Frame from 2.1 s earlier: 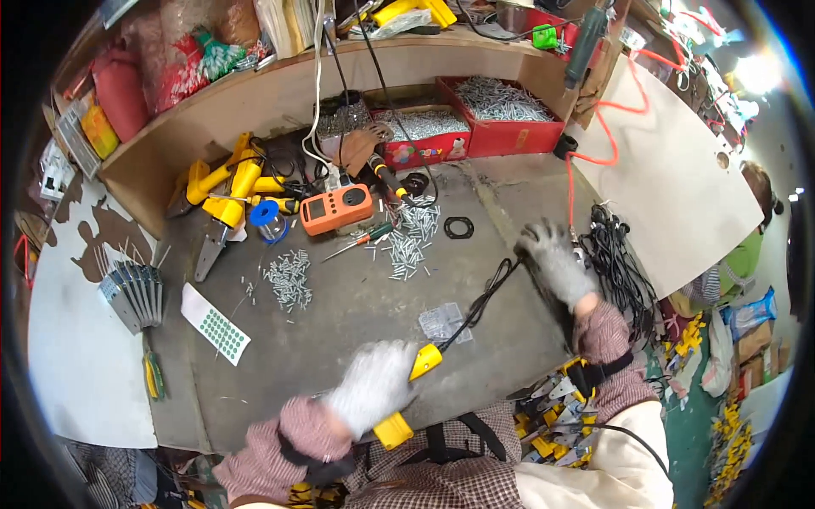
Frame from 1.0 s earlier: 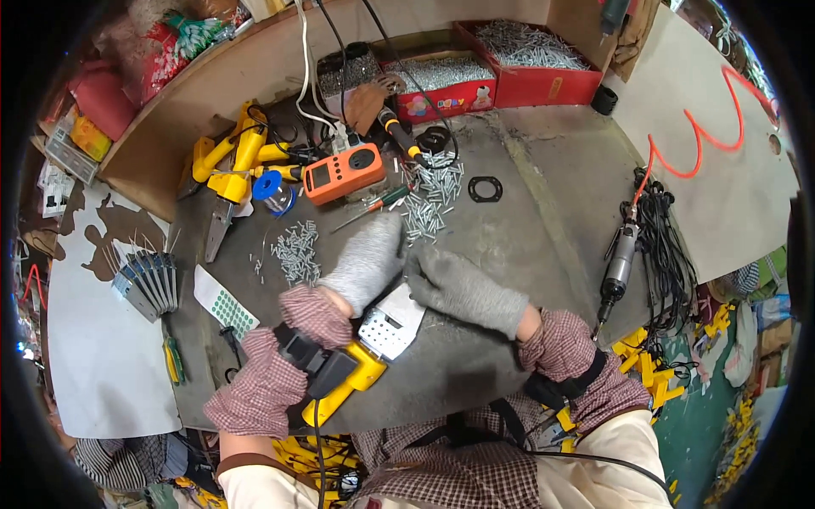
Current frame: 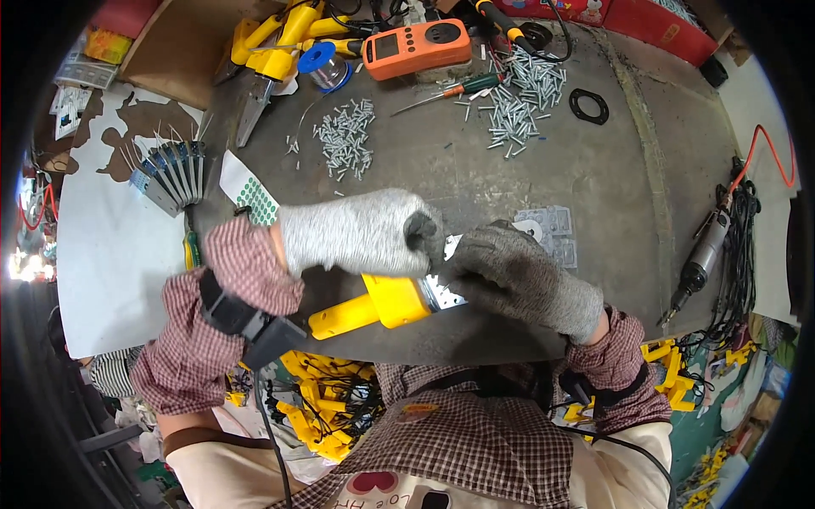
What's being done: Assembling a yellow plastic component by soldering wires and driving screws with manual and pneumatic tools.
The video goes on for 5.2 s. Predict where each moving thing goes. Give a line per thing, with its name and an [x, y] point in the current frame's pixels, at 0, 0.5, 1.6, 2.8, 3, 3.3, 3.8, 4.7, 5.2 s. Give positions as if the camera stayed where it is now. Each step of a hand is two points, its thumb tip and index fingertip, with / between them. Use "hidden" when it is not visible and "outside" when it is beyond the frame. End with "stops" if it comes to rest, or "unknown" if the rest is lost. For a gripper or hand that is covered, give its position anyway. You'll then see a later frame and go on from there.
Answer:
yellow pipe welding tool with metal plate and cord: [399, 299] [413, 292] [413, 287] [432, 285] [432, 285] [433, 286] [438, 288] [438, 277] [440, 280]
silver pneumatic screwdriver: [703, 256] [703, 256] [703, 256] [585, 235] [582, 234] [579, 235] [567, 237] [560, 208] [555, 195]
left hand: [423, 272]/[426, 260] [435, 316]/[428, 262] [432, 310]/[431, 263] [453, 300]/[445, 255] [453, 299]/[447, 255] [459, 299]/[448, 251] [466, 303]/[449, 247] [439, 269]/[438, 251] [436, 280]/[441, 245]
right hand: [458, 291]/[451, 271] [461, 313]/[445, 289] [485, 303]/[466, 263] [606, 212]/[600, 180] [601, 209]/[599, 185] [604, 212]/[599, 181] [586, 208]/[578, 189] [586, 214]/[590, 168] [583, 162]/[567, 149]

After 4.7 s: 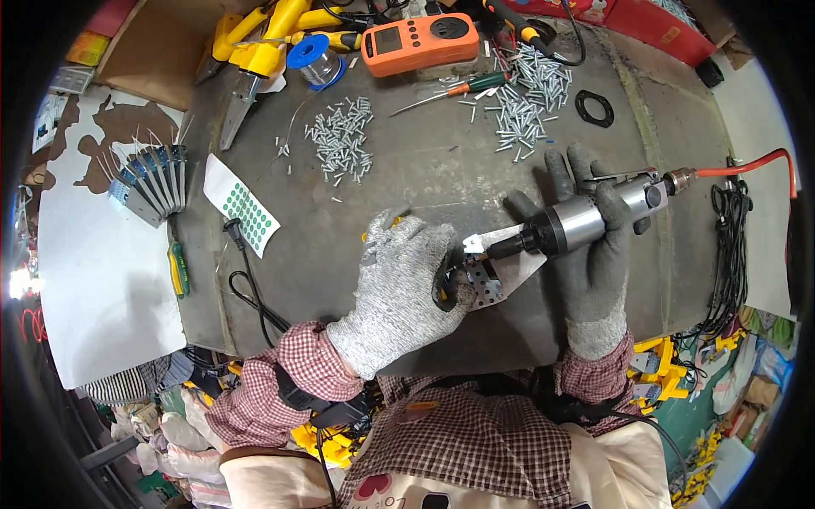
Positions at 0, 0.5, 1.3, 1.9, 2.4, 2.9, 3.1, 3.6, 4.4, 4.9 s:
yellow pipe welding tool with metal plate and cord: [446, 286] [451, 293] [419, 294] [423, 297] [425, 311] [428, 314] [429, 313] [428, 310] [424, 311] [493, 320]
silver pneumatic screwdriver: [581, 221] [573, 206] [572, 220] [570, 222] [607, 242] [581, 244] [574, 243] [577, 244] [585, 278] [702, 228]
left hand: [447, 279]/[447, 261] [445, 290]/[450, 255] [388, 341]/[372, 302] [390, 343]/[378, 299] [389, 343]/[355, 316] [386, 344]/[361, 307] [385, 345]/[360, 308] [388, 343]/[363, 308] [390, 336]/[366, 305] [440, 382]/[455, 358]
right hand: [603, 226]/[605, 178] [600, 173]/[578, 155] [619, 189]/[578, 146] [601, 198]/[573, 167] [645, 228]/[633, 191] [604, 224]/[596, 190] [596, 220]/[588, 192] [609, 239]/[602, 188] [607, 257]/[593, 222] [708, 202]/[716, 166]

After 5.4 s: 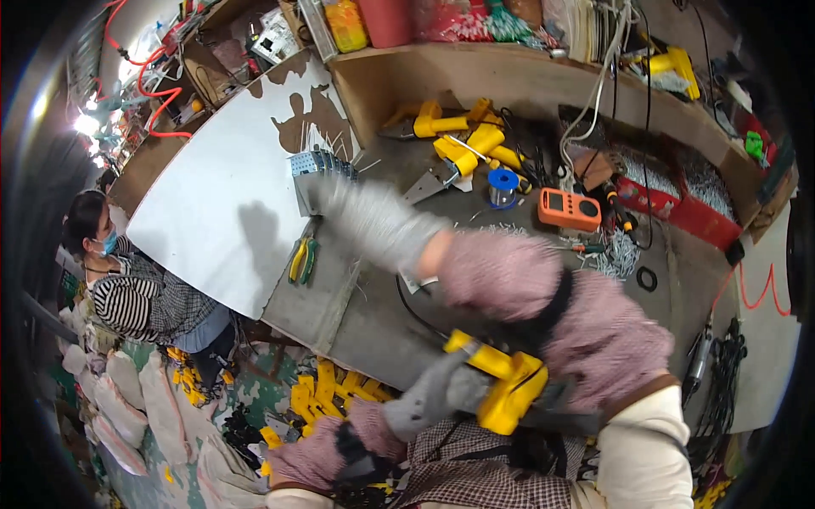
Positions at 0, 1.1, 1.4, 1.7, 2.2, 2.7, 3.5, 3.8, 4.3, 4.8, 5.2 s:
yellow pipe welding tool with metal plate and cord: [513, 384] [495, 327] [495, 327] [495, 327] [495, 327] [495, 327] [492, 331] [501, 327] [489, 314] [353, 413] [279, 473]
white sheet of green round stickers: [414, 277] [418, 243] [417, 214] [494, 217] [464, 220] [416, 221] [382, 219] stops
left hand: [470, 343]/[493, 356] [392, 244]/[398, 223] [407, 227]/[402, 216] [476, 264]/[480, 255] [471, 273]/[470, 256] [401, 255]/[392, 218] [460, 423]/[454, 360] [481, 409]/[481, 345] [548, 314]/[537, 288] [412, 396]/[411, 376] [325, 484]/[313, 462]
right hand: [334, 209]/[315, 193] [589, 199]/[585, 194] [506, 260]/[509, 248] [509, 232]/[520, 221] [485, 269]/[489, 251] [501, 259]/[511, 250] [596, 221]/[589, 204] [596, 221]/[589, 202] [578, 199]/[574, 191] [567, 265]/[558, 249] [522, 430]/[515, 413]

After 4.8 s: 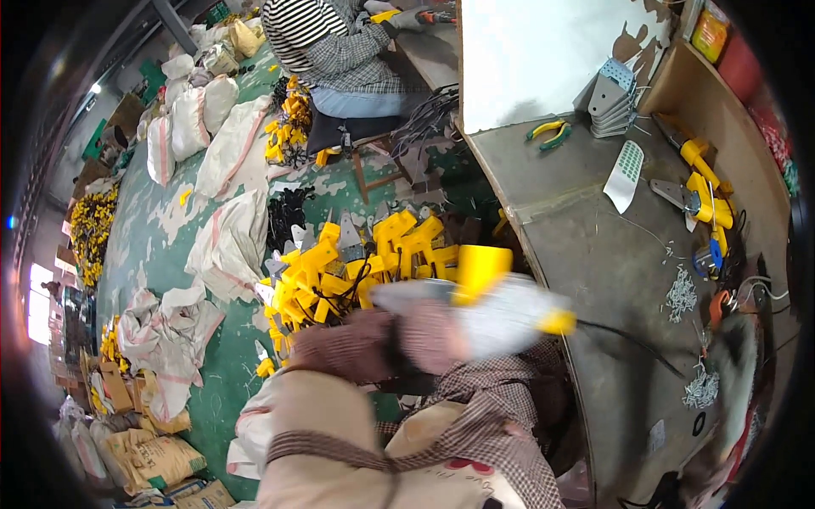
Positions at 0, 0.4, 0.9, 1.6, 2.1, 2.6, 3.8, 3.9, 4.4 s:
yellow pipe welding tool with metal plate and cord: [481, 290] [307, 274] hidden hidden hidden hidden hidden hidden hidden
metal heating plate with perforated bracket: [609, 90] hidden hidden [628, 105] [648, 385] [667, 408] [642, 416] [641, 416] [627, 440]
black ring gasket: [699, 424] [699, 424] [699, 424] [699, 424] [699, 424] [667, 387] [629, 393] hidden hidden
left hand: [537, 323]/[562, 308] [330, 316]/[340, 289] [643, 80]/[637, 85] [622, 102]/[636, 87] [628, 380]/[658, 363] [622, 400]/[669, 377] [609, 406]/[649, 384] [608, 411]/[647, 389] [589, 424]/[630, 416]
right hand: [716, 347]/[718, 332] [587, 429]/[592, 412] [605, 398]/[605, 387] [591, 387]/[591, 378] [684, 427]/[687, 425] [659, 397]/[659, 393] [770, 354]/[776, 342] unknown

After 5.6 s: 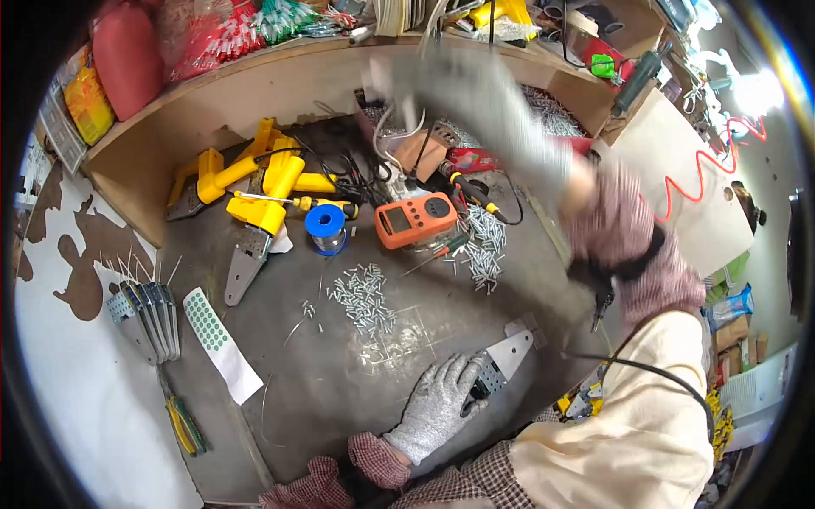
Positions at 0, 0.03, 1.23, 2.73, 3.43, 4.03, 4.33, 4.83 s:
metal heating plate with perforated bracket: [500, 360] [504, 360] [513, 355] [516, 356] [520, 357] [517, 357] [517, 352] [509, 358]
bunch of small pale pink wire caps: [379, 84] [404, 148] [439, 270] stops
left hand: [487, 402]/[484, 357] [485, 401]/[481, 355] [499, 393]/[495, 346] [501, 390]/[499, 346] [508, 392]/[504, 350] [503, 393]/[501, 349] [502, 391]/[497, 346] [493, 400]/[488, 350]
right hand: [412, 71]/[410, 76] [416, 143]/[418, 154] [221, 14]/[212, 17] [216, 28]/[221, 29] [216, 30]/[222, 28] [223, 20]/[223, 17] outside [464, 141]/[458, 136]

